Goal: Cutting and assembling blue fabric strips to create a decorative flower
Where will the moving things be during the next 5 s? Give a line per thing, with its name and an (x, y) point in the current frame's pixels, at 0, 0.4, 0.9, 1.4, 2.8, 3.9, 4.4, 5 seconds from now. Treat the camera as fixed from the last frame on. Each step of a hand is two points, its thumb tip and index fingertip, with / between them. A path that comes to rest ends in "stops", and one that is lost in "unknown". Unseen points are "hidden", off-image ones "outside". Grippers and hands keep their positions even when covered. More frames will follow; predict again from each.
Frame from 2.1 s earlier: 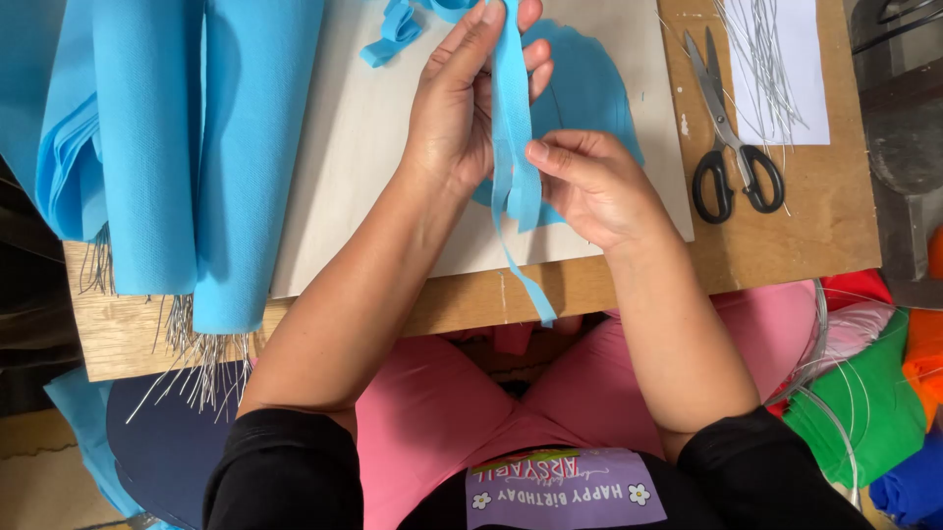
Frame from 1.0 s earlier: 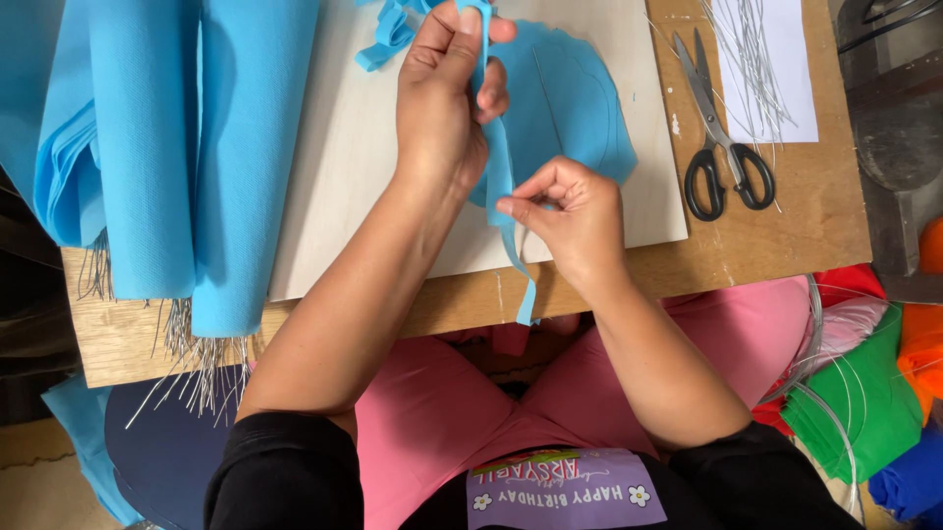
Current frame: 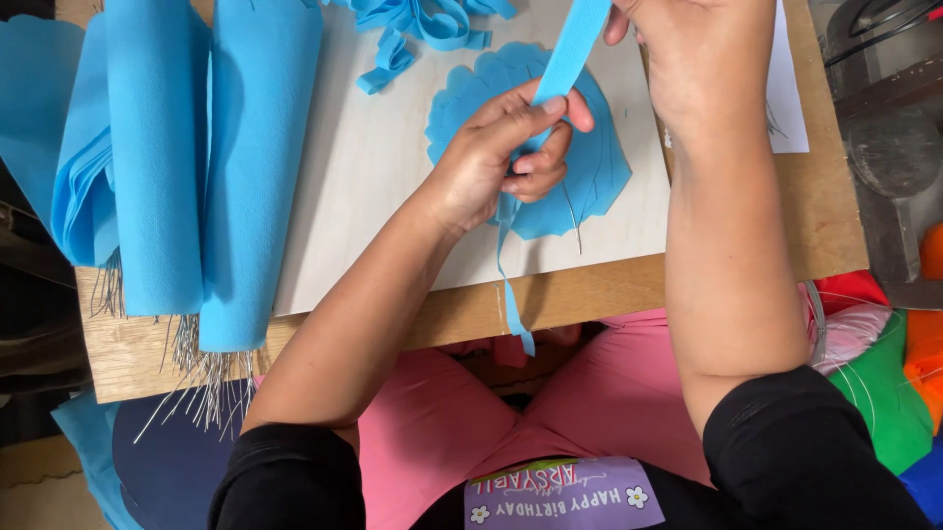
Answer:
long blue fabric strip: (551, 96) (556, 110) (571, 111) (569, 113) (595, 125) (568, 207) (557, 201) (550, 201)
left hand: (563, 104)/(588, 132) (547, 84)/(603, 125) (549, 85)/(622, 121) (555, 87)/(629, 118) (573, 148)/(587, 137) (556, 125)/(567, 104) (563, 114)/(563, 62) (564, 113)/(572, 59)
right hand: outside/(619, 22) outside/(630, 28) outside/(678, 9) (716, 15)/(699, 31) unknown

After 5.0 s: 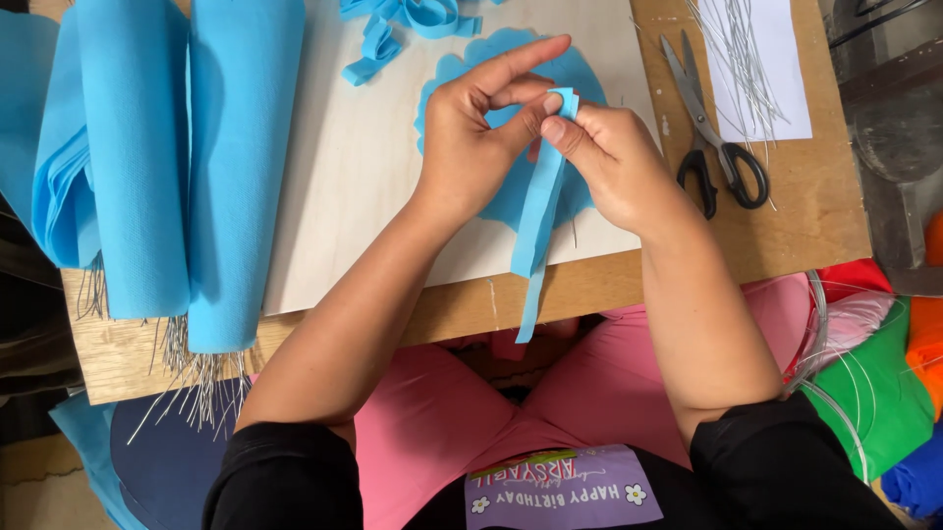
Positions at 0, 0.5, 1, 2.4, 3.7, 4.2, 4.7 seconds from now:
long blue fabric strip: (542, 191) (562, 150) (583, 131) (602, 97) (614, 102) (625, 89) (632, 82)
left hand: (555, 99)/(563, 42) (557, 98)/(564, 74) (582, 135)/(621, 144) (580, 117)/(609, 160) (595, 154)/(619, 172) (591, 142)/(589, 178) (616, 160)/(627, 175)
right hand: (547, 119)/(542, 153) (597, 74)/(559, 103) (621, 30)/(564, 77) outside outside unknown

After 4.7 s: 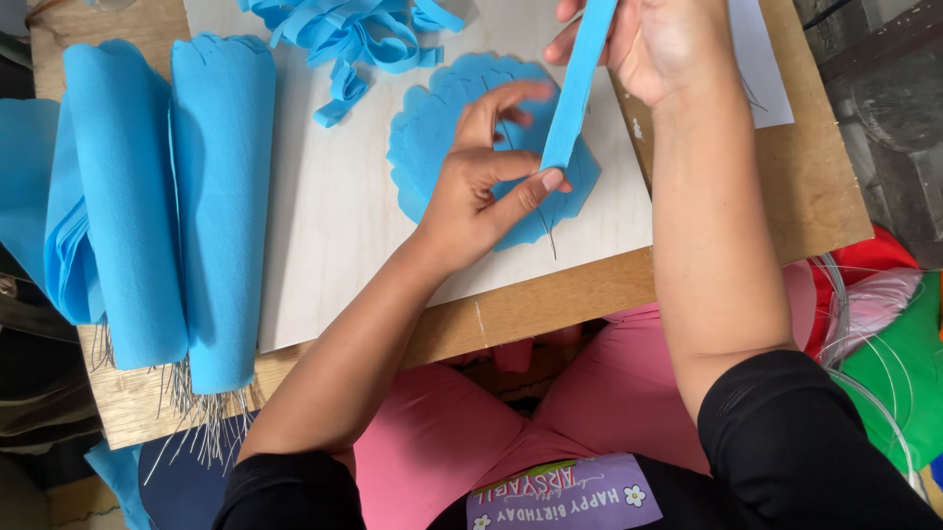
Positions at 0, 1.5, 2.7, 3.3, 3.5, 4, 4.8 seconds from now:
long blue fabric strip: (575, 96) (559, 165) (511, 139) (514, 137) (513, 137) (535, 156) (676, 180)
black-handled scissors: (655, 174) (655, 174) (703, 146) (725, 153) (713, 177) (723, 177) (747, 170)
left hand: (559, 176)/(576, 187) (548, 172)/(547, 58) (521, 139)/(515, 147) (520, 138)/(514, 144) (521, 135)/(515, 143) (540, 159)/(535, 162) (666, 178)/(665, 175)
right hand: outside (567, 170)/(564, 157) (717, 192)/(711, 142) (802, 180)/(689, 182) (732, 219)/(695, 189) (745, 223)/(703, 193) (790, 217)/(727, 183)

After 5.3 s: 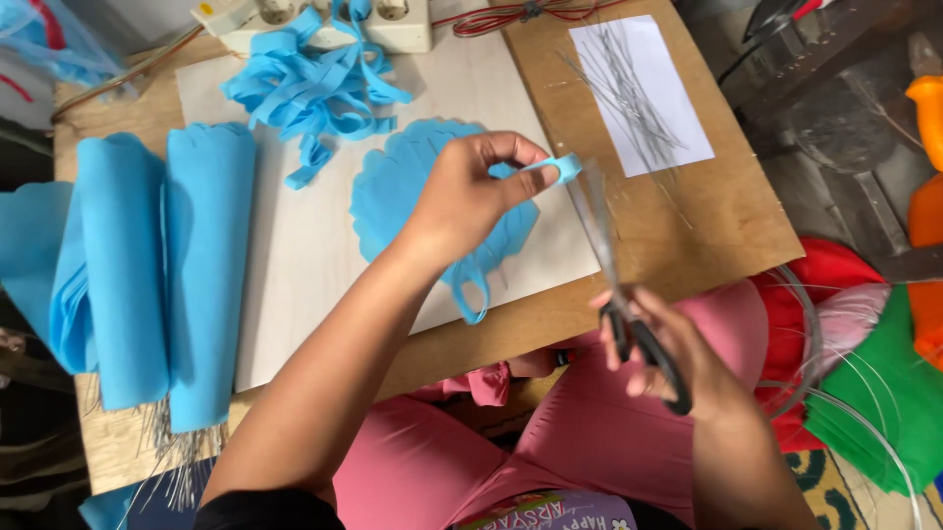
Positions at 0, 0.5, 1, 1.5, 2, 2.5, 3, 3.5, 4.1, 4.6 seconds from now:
long blue fabric strip: (494, 236) (409, 239) (444, 259) (441, 269) (435, 278) (426, 297) (423, 301) (389, 259) (386, 257) (384, 252)
black-handled scissors: (616, 294) (545, 309) (509, 277) (508, 271) (505, 269) (508, 268) (494, 263) (544, 203) (546, 175) (527, 180)
left hand: (556, 179)/(556, 168) (441, 180)/(440, 178) (477, 231)/(478, 226) (478, 232)/(479, 229) (475, 234)/(476, 231) (474, 232)/(475, 230) (468, 234)/(470, 231) (419, 191)/(421, 193) (402, 180)/(409, 184) (391, 175)/(401, 176)
right hand: (630, 399)/(601, 298) (585, 417)/(539, 319) (528, 381)/(510, 286) (514, 374)/(511, 284) (520, 373)/(511, 283) (513, 357)/(516, 289) (496, 350)/(504, 285) (526, 262)/(559, 212) (566, 207)/(555, 188) (537, 240)/(533, 214)

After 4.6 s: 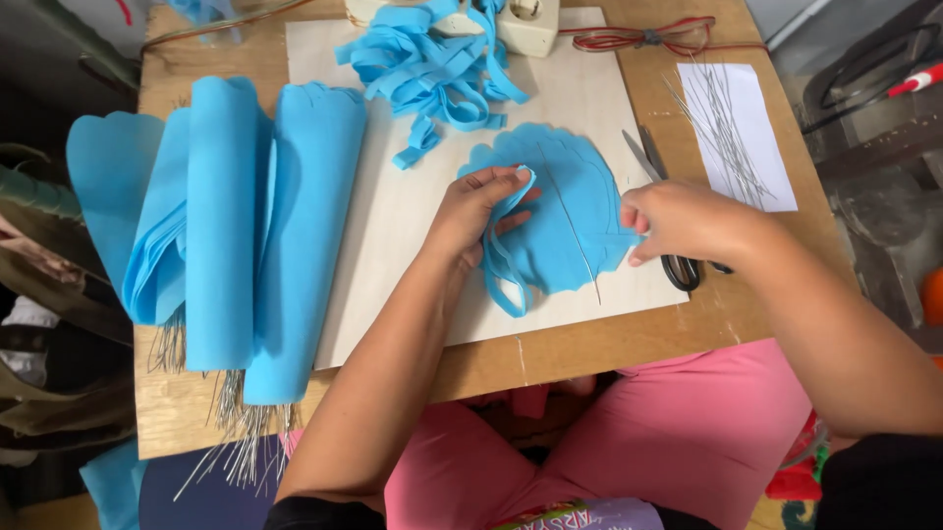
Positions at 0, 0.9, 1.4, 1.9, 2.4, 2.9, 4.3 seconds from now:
long blue fabric strip: (498, 247) (497, 237) (530, 271) (501, 232) (516, 242) (518, 243) (528, 225)
black-handled scissors: (662, 199) (662, 199) (662, 199) (662, 199) (684, 215) (691, 220) (630, 312)
left hand: (530, 173)/(529, 175) (519, 163)/(521, 164) (519, 164)/(523, 170) (514, 160)/(515, 159) (528, 175)/(536, 178) (526, 182)/(540, 185) (515, 174)/(532, 181)

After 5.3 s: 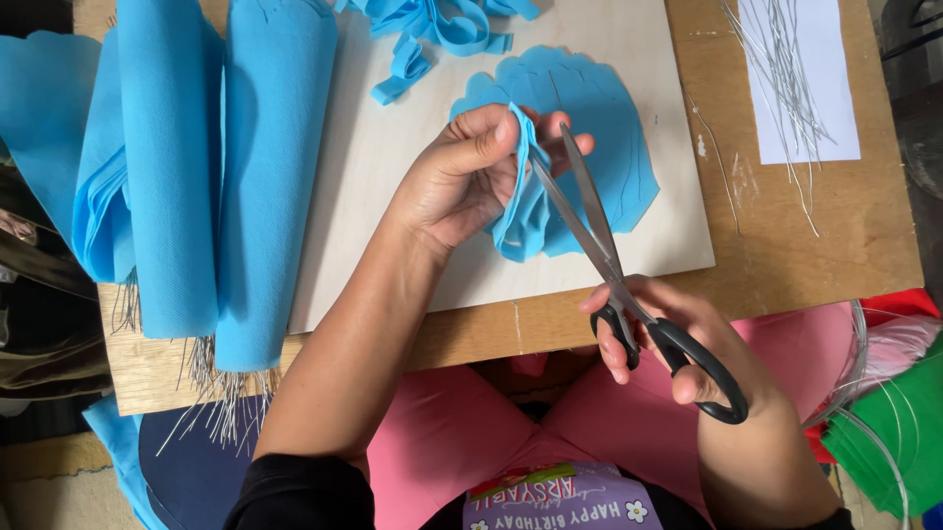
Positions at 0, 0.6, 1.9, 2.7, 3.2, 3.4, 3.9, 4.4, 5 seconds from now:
long blue fabric strip: (522, 188) (526, 172) (542, 196) (551, 200) (553, 200) (553, 201) (554, 202) (536, 192) (520, 166)
black-handled scissors: (619, 287) (616, 284) (635, 262) (640, 264) (637, 259) (636, 260) (636, 267) (744, 208) (737, 180)
left hand: (511, 131)/(530, 135) (527, 134)/(541, 69) (568, 183)/(556, 177) (585, 197)/(574, 182) (585, 197)/(575, 185) (586, 198)/(576, 184) (584, 200)/(575, 185) (566, 168)/(558, 161) (520, 99)/(525, 97)
right hand: (689, 395)/(589, 309) (680, 394)/(583, 305) (726, 360)/(592, 280) (761, 370)/(611, 293) (742, 366)/(602, 285) (733, 363)/(607, 288) (708, 365)/(606, 294) (723, 297)/(685, 213) (722, 225)/(757, 185)

